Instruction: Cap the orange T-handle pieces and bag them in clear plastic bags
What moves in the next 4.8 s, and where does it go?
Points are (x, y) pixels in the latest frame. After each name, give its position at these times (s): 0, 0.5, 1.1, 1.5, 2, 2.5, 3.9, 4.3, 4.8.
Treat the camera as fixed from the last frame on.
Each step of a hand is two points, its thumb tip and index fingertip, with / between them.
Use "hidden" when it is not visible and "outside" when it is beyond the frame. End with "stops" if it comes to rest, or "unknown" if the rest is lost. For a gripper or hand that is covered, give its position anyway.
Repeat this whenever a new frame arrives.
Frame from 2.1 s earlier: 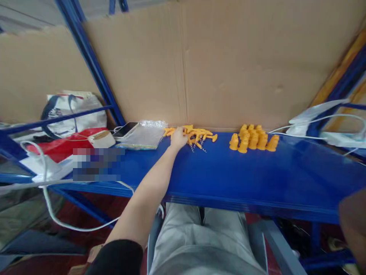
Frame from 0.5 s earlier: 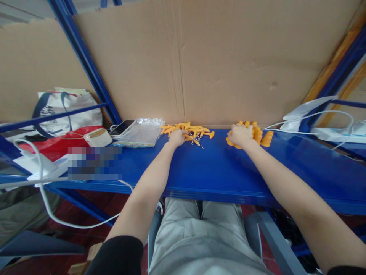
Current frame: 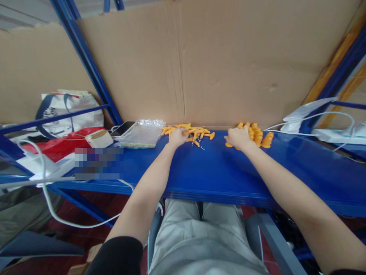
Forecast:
orange T-handle corkscrew: (185, 134) (187, 132) (190, 134) (192, 134) (196, 133) stops
orange plastic cap: (229, 142) (220, 140) (218, 134) (217, 134) (214, 133) stops
left hand: (186, 134)/(187, 131) (188, 133)/(186, 130) (190, 137)/(190, 132) (191, 137)/(191, 132) (195, 136)/(195, 131) (200, 136)/(197, 131) stops
right hand: (225, 136)/(229, 136) (215, 140)/(220, 136) (219, 136)/(216, 134) (217, 136)/(215, 133) (214, 135)/(210, 129) (214, 135)/(207, 129) (213, 134)/(214, 128) (212, 131)/(214, 133) (212, 132)/(215, 132)

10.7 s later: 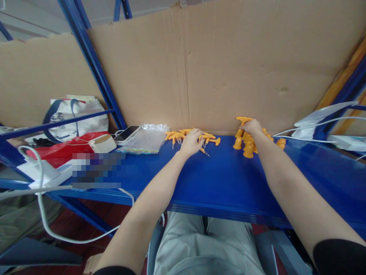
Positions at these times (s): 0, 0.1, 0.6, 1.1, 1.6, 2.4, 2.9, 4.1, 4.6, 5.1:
orange plastic cap: (238, 143) (238, 143) (238, 143) (238, 143) (237, 144) (230, 148) (228, 149) (225, 144) (226, 143) (224, 142)
left hand: (201, 137)/(205, 136) (201, 137)/(205, 136) (202, 137)/(205, 138) (200, 142)/(205, 142) (197, 146)/(203, 147) (199, 145)/(202, 145) (198, 145)/(203, 144) (197, 142)/(198, 138) (199, 142)/(200, 139) (200, 142)/(201, 138)

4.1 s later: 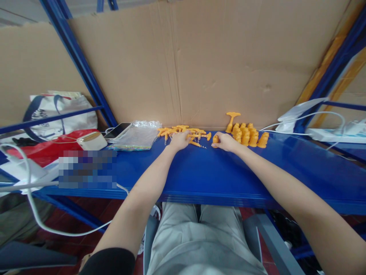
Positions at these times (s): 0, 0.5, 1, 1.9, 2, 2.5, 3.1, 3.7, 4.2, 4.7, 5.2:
orange plastic cap: (216, 139) (216, 138) (214, 137) (212, 137) (212, 136) stops
left hand: (188, 137)/(190, 134) (191, 137)/(192, 135) (191, 137)/(193, 134) (198, 137)/(196, 133) stops
right hand: (213, 144)/(213, 139) (214, 140)/(214, 136) (212, 139)/(209, 135) (210, 138)/(205, 133) (210, 138)/(206, 132) (212, 133)/(210, 132) (212, 133)/(212, 133) (214, 127)/(214, 137) (213, 126)/(214, 136) (212, 133)/(212, 133) (212, 128)/(211, 136)

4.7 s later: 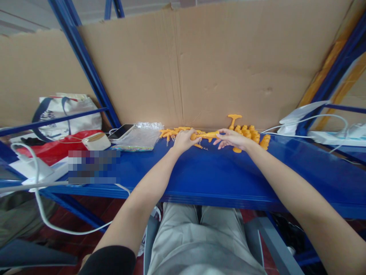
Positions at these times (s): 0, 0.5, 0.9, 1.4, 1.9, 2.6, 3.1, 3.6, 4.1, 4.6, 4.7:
orange T-handle corkscrew: (196, 136) (196, 135) (197, 136) (196, 136) (197, 136) (197, 136) (203, 138) (214, 122) (224, 117) stops
orange plastic cap: (213, 135) (213, 135) (213, 135) (213, 135) (213, 136) (213, 136) (215, 140) (219, 136) (222, 129) stops
left hand: (200, 138)/(195, 134) (198, 137)/(195, 133) (199, 137)/(195, 133) (200, 137)/(196, 134) (200, 138)/(196, 133) (200, 138)/(196, 133) (205, 140)/(204, 136) (198, 134)/(199, 123) (194, 134)/(196, 127) stops
right hand: (214, 134)/(214, 135) (213, 130)/(213, 137) (213, 133)/(215, 137) (213, 129)/(214, 139) (212, 130)/(216, 140) (213, 130)/(214, 140) (207, 142)/(207, 140) (215, 130)/(215, 131) (222, 124)/(223, 126) stops

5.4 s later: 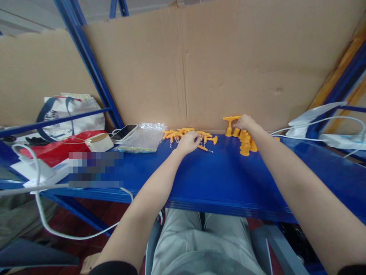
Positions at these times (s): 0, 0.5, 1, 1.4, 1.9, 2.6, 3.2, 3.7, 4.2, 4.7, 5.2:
orange T-handle corkscrew: (200, 147) (201, 147) (200, 146) (201, 144) (201, 144) (203, 141) (204, 140) stops
orange plastic cap: (245, 148) (245, 149) (228, 144) (223, 145) (222, 144) (223, 141) (222, 140) (222, 138) stops
left hand: (198, 138)/(200, 140) (194, 145)/(199, 146) (195, 148)/(198, 145) (198, 149)/(198, 146) (199, 147)/(200, 143) (203, 144)/(203, 138) (204, 142)/(205, 138) stops
right hand: (232, 126)/(235, 126) (236, 146)/(241, 144) (221, 149)/(224, 146) (225, 148)/(223, 144) (222, 146)/(220, 142) (221, 142)/(215, 137) (220, 143)/(214, 136) (221, 136)/(220, 136) (223, 140)/(219, 136) (223, 131)/(220, 143) (222, 134)/(222, 140)

